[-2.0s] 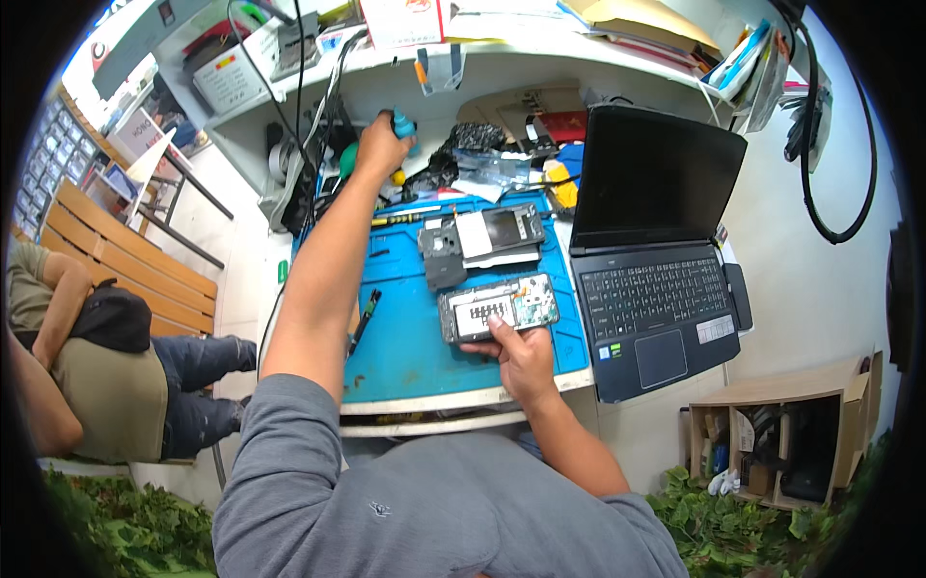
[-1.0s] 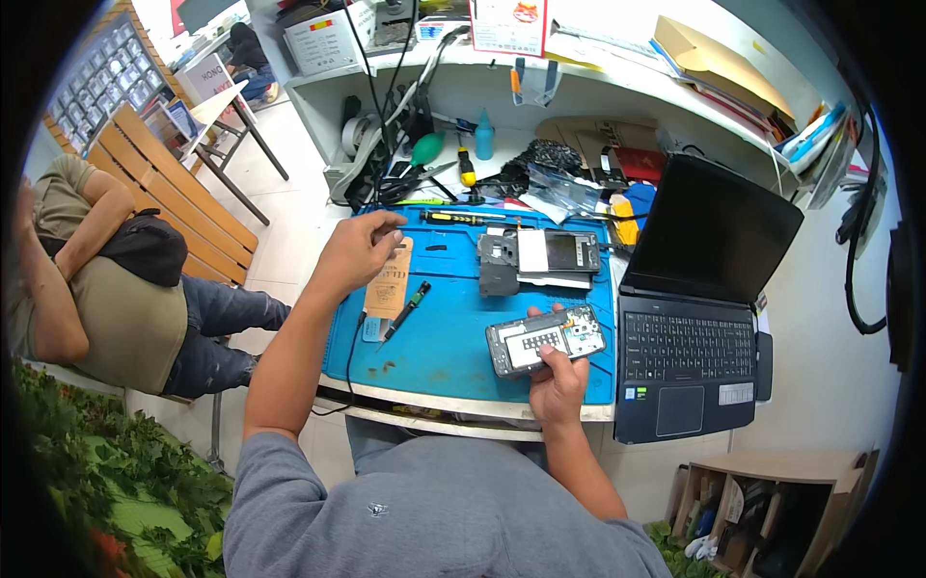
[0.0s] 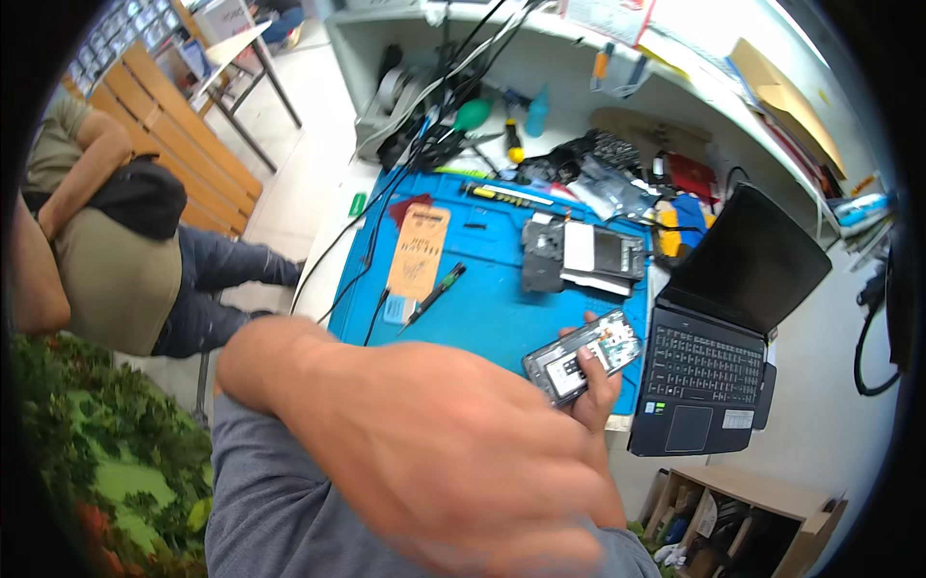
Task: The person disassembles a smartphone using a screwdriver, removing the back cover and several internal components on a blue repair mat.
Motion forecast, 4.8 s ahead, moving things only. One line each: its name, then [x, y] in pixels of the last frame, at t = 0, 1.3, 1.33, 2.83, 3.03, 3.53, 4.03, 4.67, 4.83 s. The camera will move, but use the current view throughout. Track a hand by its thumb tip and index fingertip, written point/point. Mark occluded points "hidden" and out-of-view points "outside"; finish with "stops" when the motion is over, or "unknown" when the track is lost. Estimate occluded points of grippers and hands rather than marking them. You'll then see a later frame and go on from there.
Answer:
phone battery with white label: [570, 370] [555, 366] [555, 366] [581, 365] [577, 368] [568, 367] [569, 365] [568, 347] [562, 345]
flat metal pry tool with blue, white and yellow label: hidden hidden hidden hidden hidden hidden hidden [460, 326] [432, 325]
crumpled black plastic bag: [611, 152] [611, 152] [611, 152] [611, 152] [611, 152] [611, 152] [608, 143] [598, 193] [598, 193]
left hand: [544, 506]/[505, 506] [565, 286]/[593, 221] [564, 285]/[593, 222] [557, 281]/[593, 227] [567, 294]/[597, 231] [615, 212]/[626, 205] [629, 206]/[621, 196] [455, 332]/[488, 288] [433, 342]/[462, 304]
right hand: [583, 350]/[591, 316] [569, 346]/[578, 314] [569, 346]/[577, 314] [632, 355]/[609, 316] [626, 356]/[604, 318] [612, 351]/[596, 318] [618, 350]/[596, 315] [603, 339]/[598, 301] [583, 344]/[593, 297]

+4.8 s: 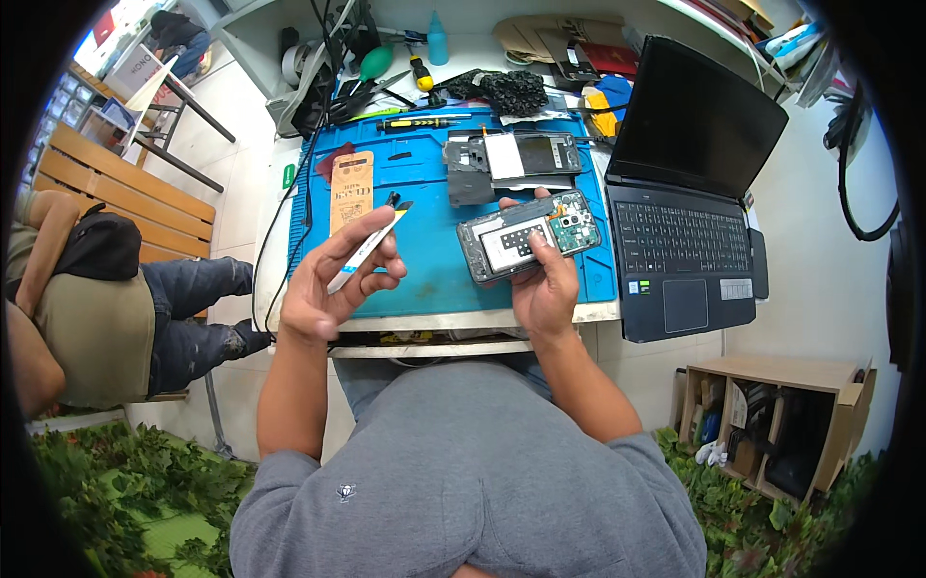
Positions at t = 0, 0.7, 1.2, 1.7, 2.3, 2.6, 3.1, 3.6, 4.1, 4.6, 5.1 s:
opened smartphone: [530, 237] [460, 247] [449, 291] [450, 288] [450, 295] [450, 298] [450, 299] [453, 294] [449, 282] [443, 263] [429, 263]
phone battery with white label: [518, 244] [449, 240] [449, 277] [450, 274] [450, 282] [450, 286] [451, 290] [454, 281] [449, 267] [449, 256] [438, 257]
flat metal pry tool with blue, white and yellow label: [368, 249] [383, 214] [353, 176] [398, 222] [400, 223] [395, 214] [395, 216] [392, 218] [387, 217] [374, 239] [375, 247]
left hand: [371, 263]/[394, 222] [397, 214]/[405, 231] [381, 191]/[389, 196] [420, 242]/[414, 223] [421, 248]/[416, 239] [420, 242]/[415, 235] [418, 239]/[415, 234] [414, 236]/[414, 233] [397, 224]/[405, 222] [392, 243]/[396, 236] [398, 247]/[400, 244]
right hand: [538, 235]/[537, 190] [610, 251]/[487, 212] [504, 238]/[429, 252] [499, 243]/[432, 258] [484, 257]/[439, 260] [484, 261]/[440, 263] [482, 263]/[440, 266] [479, 249]/[443, 260] [473, 221]/[458, 219] [443, 291]/[427, 226] [428, 275]/[430, 234]

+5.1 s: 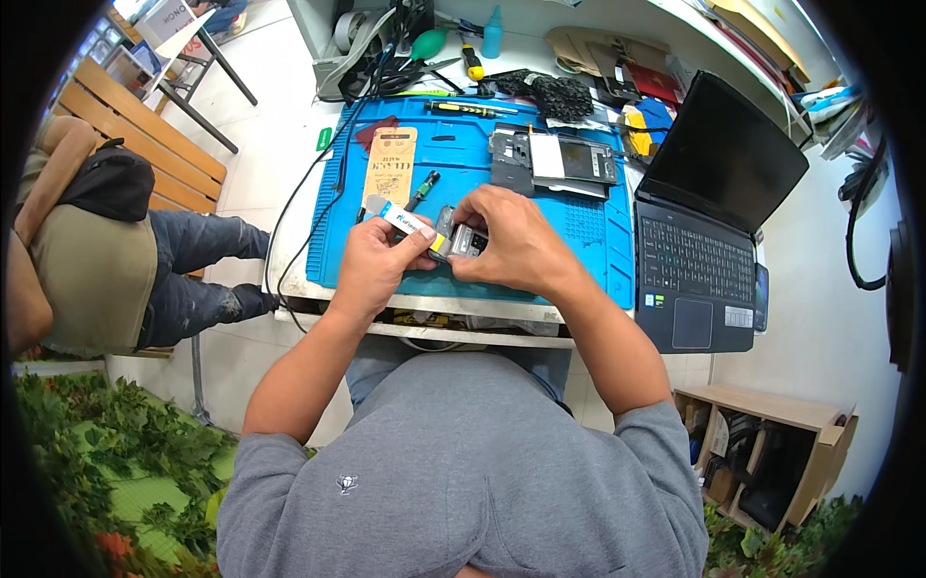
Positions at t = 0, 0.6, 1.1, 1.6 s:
phone battery with white label: [470, 243] [489, 244] [485, 259] [462, 246]
left hand: [431, 227]/[431, 224] [439, 242]/[432, 237] [397, 249]/[385, 223] [439, 254]/[440, 216]
right hand: [458, 259]/[465, 219] [480, 261]/[483, 221] [471, 279]/[460, 238] [453, 283]/[453, 179]

